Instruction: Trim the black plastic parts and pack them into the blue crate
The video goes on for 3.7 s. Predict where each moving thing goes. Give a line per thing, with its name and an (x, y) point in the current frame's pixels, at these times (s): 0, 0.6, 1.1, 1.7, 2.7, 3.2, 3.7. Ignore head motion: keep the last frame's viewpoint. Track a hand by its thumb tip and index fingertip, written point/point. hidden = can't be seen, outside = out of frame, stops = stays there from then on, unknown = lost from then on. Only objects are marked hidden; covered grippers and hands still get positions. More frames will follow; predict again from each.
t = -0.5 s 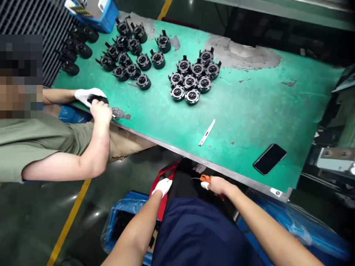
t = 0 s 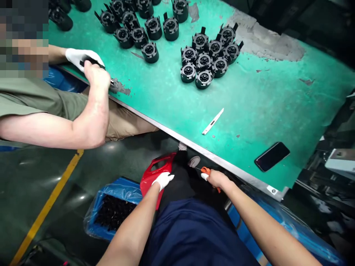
orange air blow gun: (206, 171) (211, 186) (207, 184) (234, 186) (254, 186) (254, 183) hidden
right hand: (205, 177)/(209, 177) (210, 193)/(213, 192) (206, 189)/(210, 191) (235, 200)/(234, 194) (256, 181)/(251, 178) (256, 180)/(252, 177) (220, 147)/(218, 156)

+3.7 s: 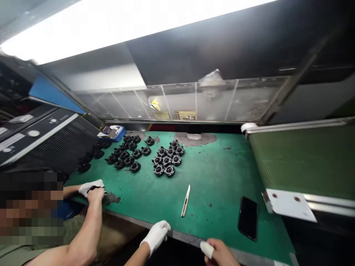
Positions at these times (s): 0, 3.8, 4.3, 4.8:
right hand: (196, 231)/(201, 243) outside outside outside

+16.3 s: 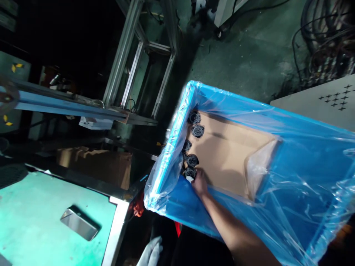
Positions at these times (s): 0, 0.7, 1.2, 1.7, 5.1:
right hand: (191, 176)/(194, 170) (191, 175)/(194, 172) (193, 174)/(196, 169) (192, 174)/(195, 169) outside

